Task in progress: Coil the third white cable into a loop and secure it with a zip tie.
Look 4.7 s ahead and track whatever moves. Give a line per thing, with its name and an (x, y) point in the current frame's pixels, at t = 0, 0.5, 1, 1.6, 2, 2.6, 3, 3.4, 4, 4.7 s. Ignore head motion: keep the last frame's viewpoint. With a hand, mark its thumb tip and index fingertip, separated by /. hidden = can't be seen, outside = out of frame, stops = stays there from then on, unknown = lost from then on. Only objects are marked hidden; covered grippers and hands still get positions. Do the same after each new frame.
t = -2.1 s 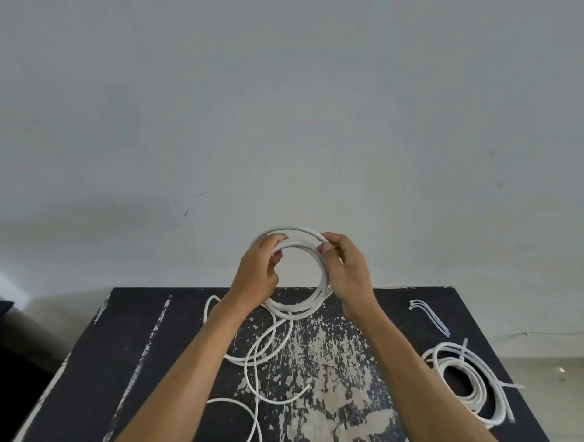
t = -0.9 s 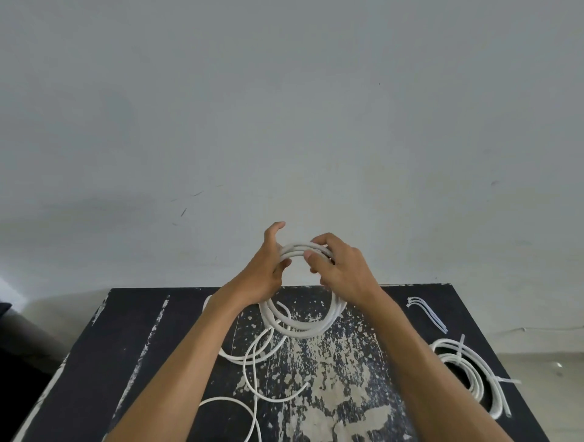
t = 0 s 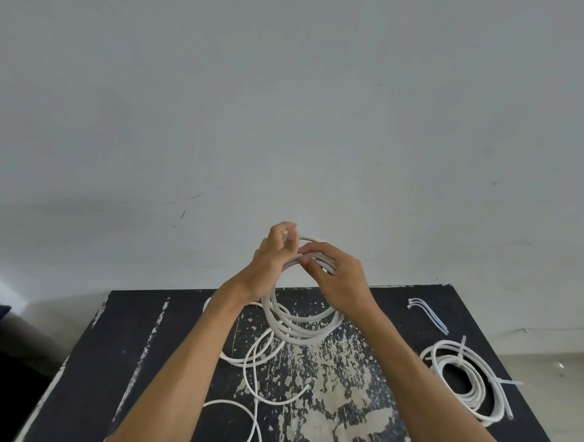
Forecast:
thick white coiled cable: (303, 293) (317, 278) (309, 287) (312, 295) (332, 294) (377, 307) (383, 297) (382, 296) (360, 300) (290, 328)
white zip tie: (426, 312) (426, 312) (426, 312) (426, 312) (426, 312) (426, 312) (422, 304) (417, 308) (368, 285) (302, 296)
left hand: (295, 228)/(300, 227) (295, 271)/(290, 251) (287, 263)/(301, 240) (301, 264)/(304, 251) (322, 260)/(328, 250) (364, 278)/(375, 271) (374, 275)/(382, 270) (373, 276)/(378, 271) (347, 274)/(358, 263) (272, 303)/(277, 275)
right hand: (301, 255)/(299, 250) (347, 243)/(346, 241) (314, 268)/(331, 236) (323, 263)/(324, 256) (341, 263)/(339, 256) (414, 285)/(402, 291) (426, 311)/(425, 306) (422, 306)/(423, 308) (371, 265)/(370, 265) (303, 276)/(301, 276)

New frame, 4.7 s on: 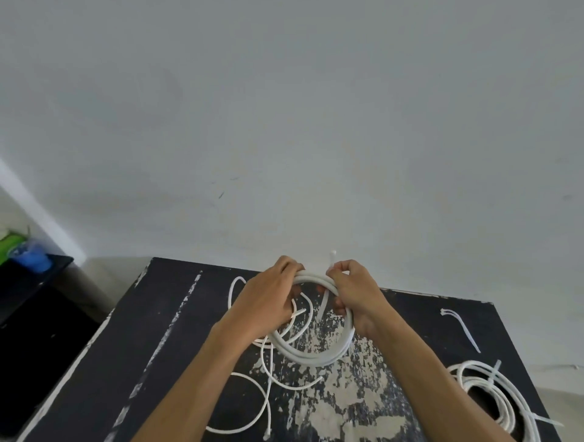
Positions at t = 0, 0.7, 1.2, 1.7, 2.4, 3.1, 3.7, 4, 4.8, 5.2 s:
thick white coiled cable: (310, 319) (320, 317) (312, 310) (314, 308) (316, 306) (318, 305) (315, 308) (318, 312) (320, 314) (321, 316)
white zip tie: (327, 290) (332, 260) (326, 266) (327, 272) (324, 273) (323, 277) (324, 276) (333, 275) (334, 277) (336, 272)
left hand: (296, 292)/(304, 265) (344, 264)/(333, 269) (337, 254)/(333, 264) (336, 259)/(332, 258) (330, 253)/(335, 263) (328, 252)/(321, 285) (329, 255)/(336, 265) (326, 264)/(336, 274) (338, 264)/(340, 270) (338, 266)/(339, 272)
right hand: (330, 270)/(328, 271) (333, 252)/(327, 245) (333, 260)/(323, 255) (341, 248)/(333, 252) (331, 250)/(328, 258) (336, 251)/(328, 264) (332, 253)/(328, 259) (340, 245)/(338, 255) (334, 255)/(335, 257) (338, 255)/(336, 253)

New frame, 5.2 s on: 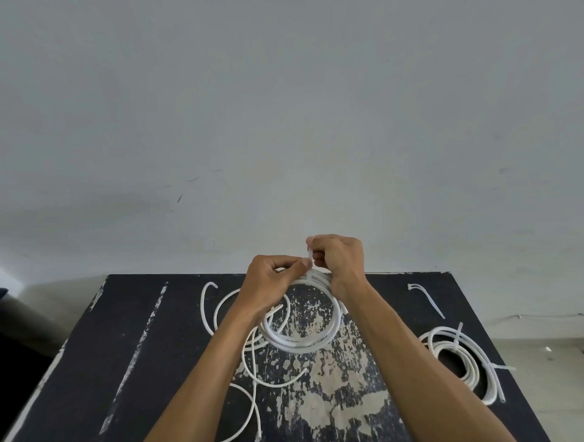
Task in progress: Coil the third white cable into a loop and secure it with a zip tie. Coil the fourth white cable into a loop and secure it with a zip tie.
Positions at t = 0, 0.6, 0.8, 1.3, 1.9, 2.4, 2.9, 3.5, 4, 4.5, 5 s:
thick white coiled cable: (300, 312) (288, 293) (298, 290) (348, 306) (463, 354) (452, 363) (454, 362) (459, 364) stops
white zip tie: (310, 264) (286, 251) (300, 248) (349, 265) (460, 308) (458, 330) stops
thin white cable: (254, 373) (254, 373) (254, 373) (254, 373) (254, 373) (254, 373) (254, 373) (254, 373) (252, 374) (254, 348) (242, 296)
left hand: (311, 258)/(312, 263) (283, 239)/(288, 246) (299, 264)/(299, 245) (334, 298)/(326, 273) (449, 348)/(435, 316) (439, 362)/(420, 341) (429, 348)/(408, 328) (277, 361)/(276, 352) (264, 342)/(254, 329) (268, 318)/(269, 308) (254, 261)/(261, 271)
right hand: (309, 246)/(307, 245) (303, 271)/(302, 267) (317, 267)/(314, 265) (376, 290)/(377, 270) (497, 364)/(500, 346) (482, 379)/(485, 361) (478, 373)/(484, 353) (336, 346)/(331, 326) (290, 354)/(282, 342) (294, 313)/(281, 318) (345, 300)/(340, 314)

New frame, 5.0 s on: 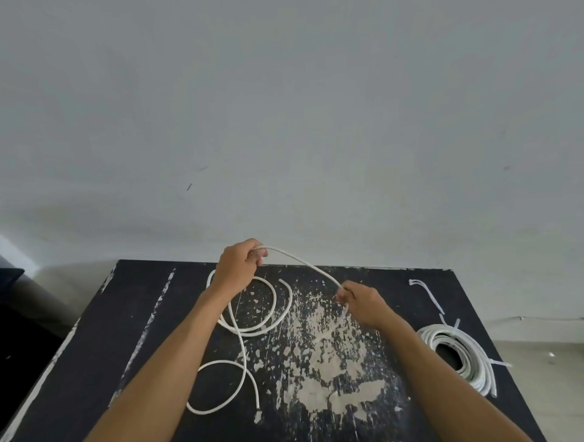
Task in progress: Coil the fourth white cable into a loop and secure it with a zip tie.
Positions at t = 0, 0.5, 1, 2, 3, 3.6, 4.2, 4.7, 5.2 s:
thin white cable: (246, 283) (281, 257) (286, 243) (311, 249) (304, 280) (302, 272) (299, 283) (305, 276) (301, 274)
left hand: (259, 248)/(265, 258) (303, 251)/(301, 255) (289, 220)/(292, 240) (292, 243)/(307, 254) (293, 250)/(292, 271) (284, 244)/(302, 261) (298, 254)/(306, 251) (286, 253)/(302, 259) (292, 239)/(298, 256)
right hand: (346, 290)/(340, 303) (347, 274)/(339, 284) (342, 262)/(338, 268) (318, 263)/(315, 264) (328, 248)/(311, 257) (331, 237)/(323, 240) (319, 233)/(306, 247) (325, 238)/(317, 239) (322, 241)/(316, 255)

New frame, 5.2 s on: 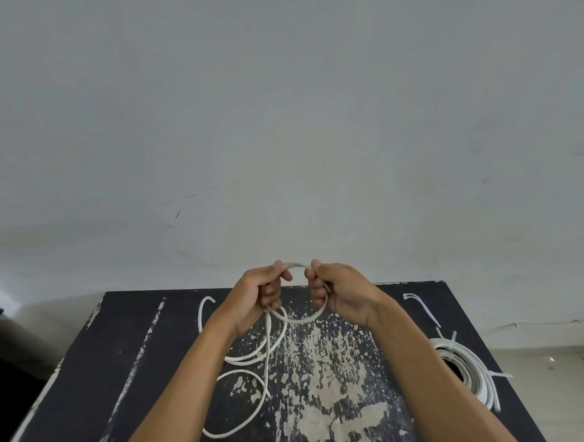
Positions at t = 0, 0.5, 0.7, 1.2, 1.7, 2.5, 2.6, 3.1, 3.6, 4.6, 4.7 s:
thin white cable: (294, 297) (292, 304) (294, 307) (300, 293) (300, 304) (299, 302) (302, 300) (312, 267) (300, 271) (305, 300) (305, 299)
left hand: (282, 263)/(290, 280) (280, 268)/(290, 284) (290, 270)/(296, 289) (278, 283)/(289, 296) (290, 276)/(296, 288) (284, 280)/(296, 287) (283, 280)/(295, 283) (293, 301)/(304, 313) (263, 267)/(281, 271) (287, 283)/(295, 274) (286, 282)/(290, 272)
right hand: (313, 263)/(307, 278) (311, 263)/(295, 283) (306, 262)/(297, 290) (317, 246)/(325, 272) (309, 261)/(306, 283) (315, 266)/(308, 277) (319, 264)/(311, 275) (345, 247)/(336, 252) (331, 267)/(319, 276) (324, 264)/(319, 278) (325, 263)/(318, 276)

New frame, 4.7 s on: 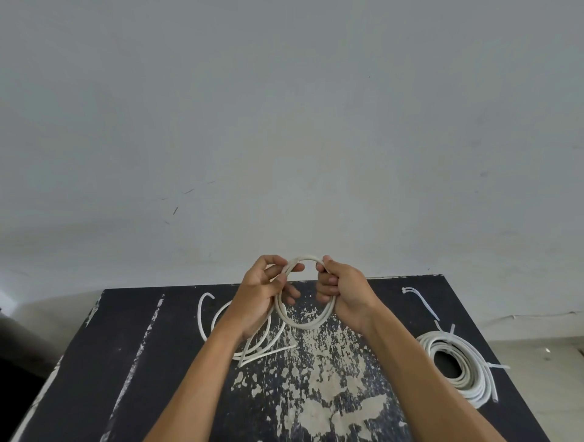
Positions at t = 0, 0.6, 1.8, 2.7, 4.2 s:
thin white cable: (305, 293) (308, 289) (292, 287) (295, 291) (301, 285)
left hand: (286, 277)/(289, 267) (291, 278)/(294, 284) (267, 260)/(278, 255) (276, 267)/(287, 261) (277, 256)/(289, 243)
right hand: (324, 258)/(318, 270) (322, 251)/(318, 255) (314, 264)/(301, 269) (320, 270)/(303, 278) (317, 258)/(300, 268)

